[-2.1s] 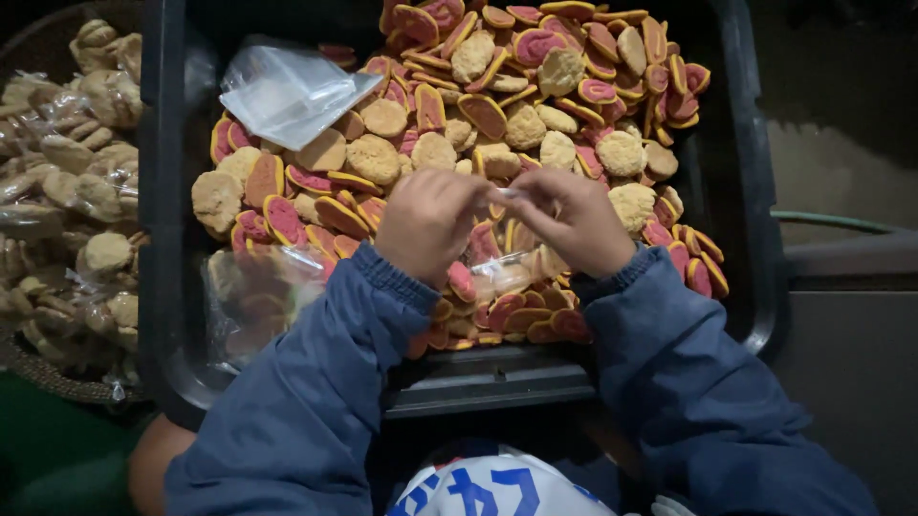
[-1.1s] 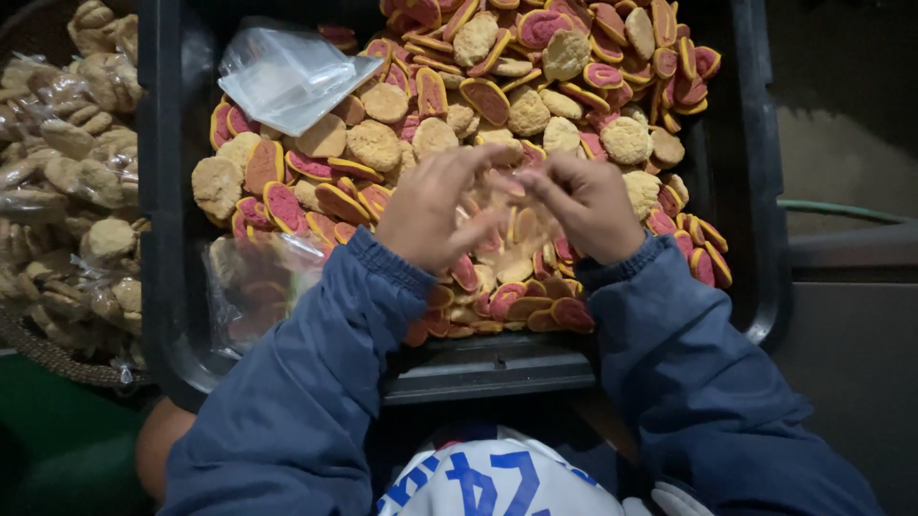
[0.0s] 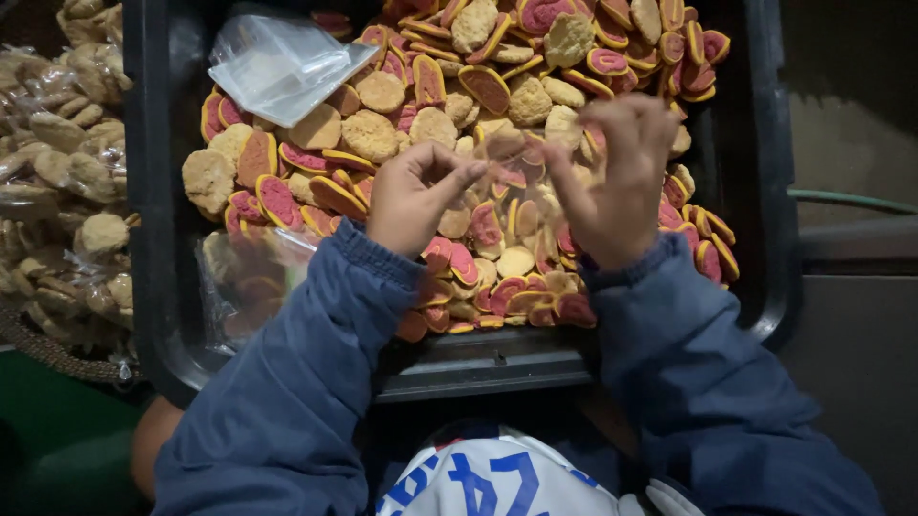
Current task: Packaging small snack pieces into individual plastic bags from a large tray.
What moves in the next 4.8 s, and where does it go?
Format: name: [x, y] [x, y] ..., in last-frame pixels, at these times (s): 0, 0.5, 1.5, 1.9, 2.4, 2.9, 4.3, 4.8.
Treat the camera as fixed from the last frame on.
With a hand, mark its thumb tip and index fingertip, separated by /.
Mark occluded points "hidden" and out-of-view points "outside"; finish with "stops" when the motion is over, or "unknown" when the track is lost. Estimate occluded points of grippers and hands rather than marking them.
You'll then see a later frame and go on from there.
small clear plastic bag: [509, 193] [497, 225] [479, 249] [506, 228] [509, 244] [513, 244] [482, 229] [484, 225]
left hand: [479, 165]/[476, 167] [517, 223]/[488, 215] [445, 154]/[452, 184] [484, 180]/[492, 200] [478, 193]/[484, 224] [479, 209]/[476, 239] [473, 206]/[460, 204] [470, 206]/[462, 201]
right hand: [542, 144]/[566, 132] [499, 200]/[511, 207] [524, 215]/[539, 219] [528, 241]/[533, 232] [548, 257]/[536, 249] [544, 236]/[538, 246] [560, 123]/[582, 89] [572, 111]/[577, 83]

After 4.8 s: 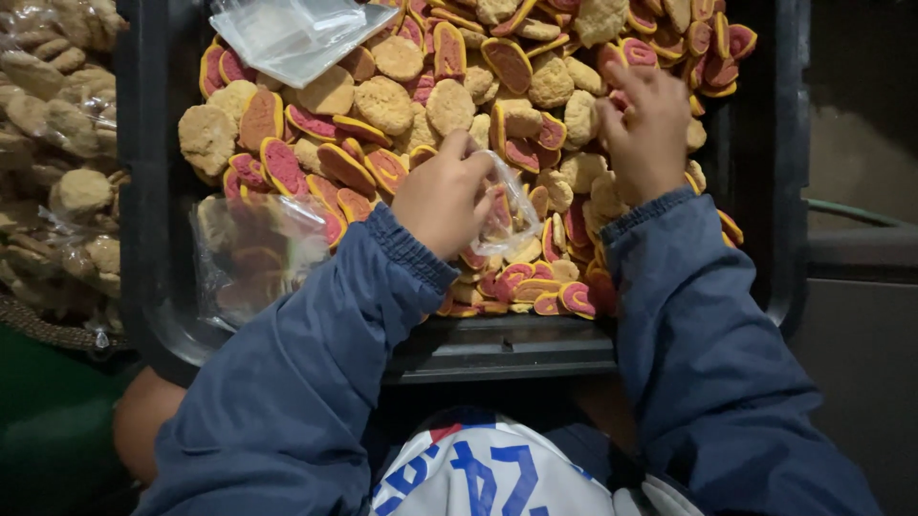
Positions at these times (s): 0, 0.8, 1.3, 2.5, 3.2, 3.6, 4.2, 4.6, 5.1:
pink and yellow oval biscuit: [620, 103] [503, 189] hidden hidden hidden hidden hidden hidden hidden
pink and yellow oval biscuit: hidden hidden hidden [561, 136] [495, 186] hidden hidden hidden hidden
left hand: [491, 188]/[482, 181] [489, 217]/[486, 178] [487, 203]/[501, 170] [480, 205]/[496, 177] [487, 209]/[498, 176] [485, 210]/[498, 174] [487, 209]/[499, 177] stops
right hand: [601, 96]/[609, 66] [522, 190]/[508, 168] [508, 196]/[493, 189] [561, 143]/[553, 112] [501, 196]/[513, 197] [507, 195]/[501, 184] [663, 89]/[684, 46] [693, 91]/[708, 68] [694, 124]/[716, 119]

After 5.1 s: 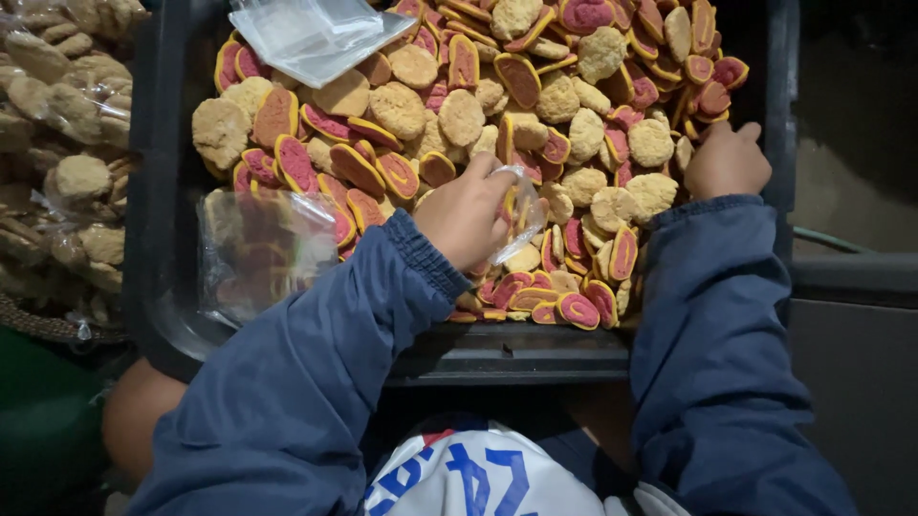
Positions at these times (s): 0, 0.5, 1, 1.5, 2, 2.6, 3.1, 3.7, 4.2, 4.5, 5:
small clear plastic bag: [519, 215] [514, 211] [506, 211] [510, 204] [512, 207] [513, 210] [514, 206] [514, 207] [513, 197] [519, 199] [516, 210]
pink and yellow oval biscuit: hidden hidden hidden hidden [689, 263] [689, 266] [686, 233] [521, 218] hidden hidden hidden
left hand: [497, 210]/[509, 190] [508, 207]/[513, 181] [501, 220]/[514, 179] [497, 221]/[513, 182] [495, 214]/[511, 173] [496, 211]/[509, 178] [498, 210]/[512, 178] [502, 220]/[520, 186] [502, 217]/[522, 182] [504, 224]/[529, 183] [501, 219]/[516, 175]
right hand: [694, 146]/[714, 143] [568, 189]/[564, 173] [510, 210]/[513, 199] [509, 237]/[511, 233] [684, 229]/[697, 201] [688, 252]/[685, 246] [691, 212]/[703, 212] [530, 222]/[515, 197] [526, 215]/[510, 206] [508, 221]/[510, 212] [600, 137]/[604, 121]

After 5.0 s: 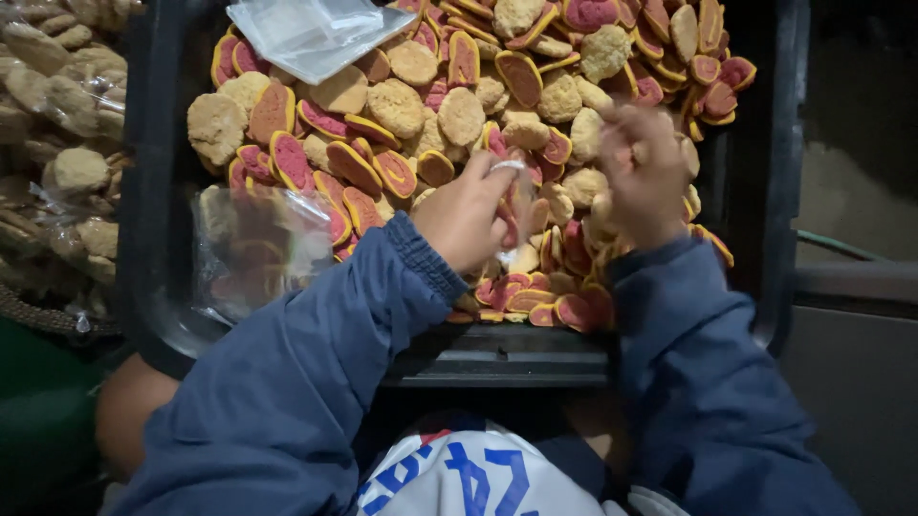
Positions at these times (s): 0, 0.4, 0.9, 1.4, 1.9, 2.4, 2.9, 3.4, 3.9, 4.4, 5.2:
pink and yellow oval biscuit: hidden hidden [682, 88] [536, 210] [513, 205] hidden hidden hidden hidden hidden hidden
orange and yellow oval biscuit: hidden hidden hidden hidden hidden hidden hidden hidden [678, 92] [582, 129] hidden
right hand: [600, 137]/[605, 121] [683, 102]/[709, 59] [687, 95]/[689, 78] [546, 216]/[539, 201] [514, 216]/[514, 198] [501, 225]/[510, 207] [528, 198]/[532, 180] [658, 108]/[673, 76] [643, 104]/[665, 91] [594, 140]/[605, 120] [502, 210]/[504, 194]

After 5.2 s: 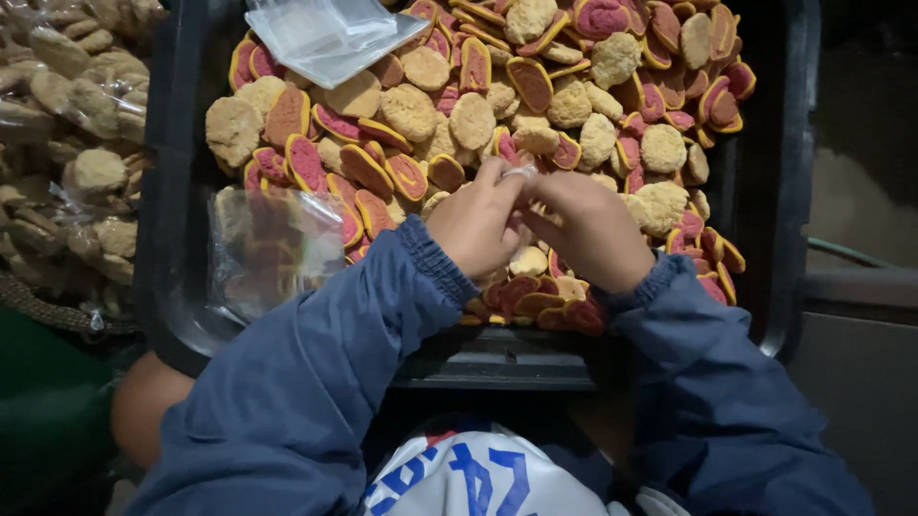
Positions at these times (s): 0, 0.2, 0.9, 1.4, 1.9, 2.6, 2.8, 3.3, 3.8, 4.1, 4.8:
pink and yellow oval biscuit: hidden hidden hidden hidden hidden [681, 70] [688, 69] [685, 99] [649, 116] [574, 165] [519, 187]
left hand: [514, 230]/[527, 190] [512, 232]/[529, 192] [523, 215]/[530, 178] [512, 216]/[525, 184] [506, 226]/[526, 182] [504, 226]/[522, 186] [506, 227]/[522, 183] [506, 220]/[523, 181] [505, 223]/[524, 179] [507, 216]/[524, 171] [509, 221]/[525, 167]
right hand: [513, 213]/[515, 197] [518, 214]/[514, 208] [701, 120]/[716, 84] [703, 127]/[705, 118] [616, 131]/[622, 91] [664, 108]/[666, 88] [674, 102]/[677, 83] [706, 90]/[708, 59] [661, 106]/[667, 79] [592, 167]/[608, 144] [534, 204]/[532, 190]

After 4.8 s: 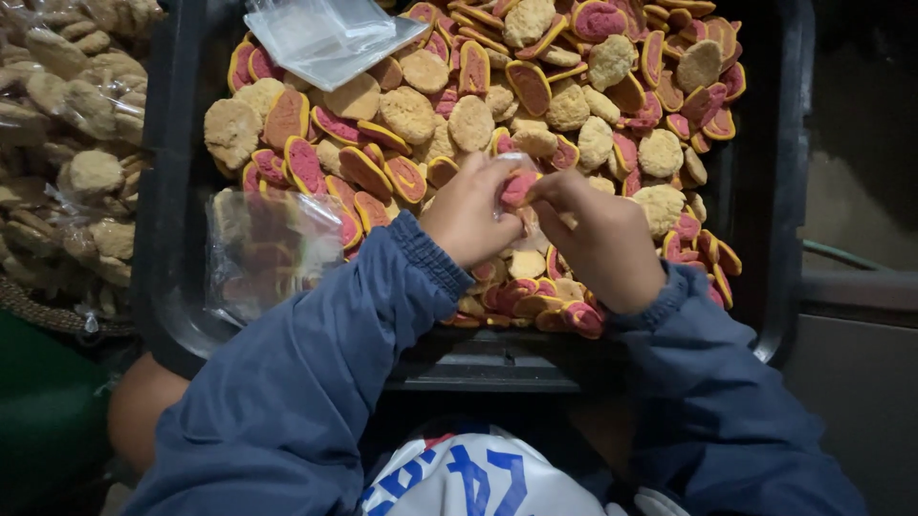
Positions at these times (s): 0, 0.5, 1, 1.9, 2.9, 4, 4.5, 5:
small clear plastic bag: [519, 208] [522, 202] [516, 175] [554, 190] [552, 205] [561, 197] [574, 205] [571, 210]
left hand: [508, 222]/[525, 168] [512, 217]/[531, 171] [487, 169]/[496, 150] [519, 192]/[545, 169] [525, 202]/[547, 168] [535, 197]/[562, 152] [537, 203]/[578, 166] [545, 218]/[575, 172]
right hand: [534, 204]/[532, 191] [533, 199]/[527, 200] [571, 190]/[565, 176] [615, 160]/[610, 159] [659, 49]/[648, 34] [620, 195]/[594, 197] [819, 99]/[773, 109] [677, 112]/[671, 102]

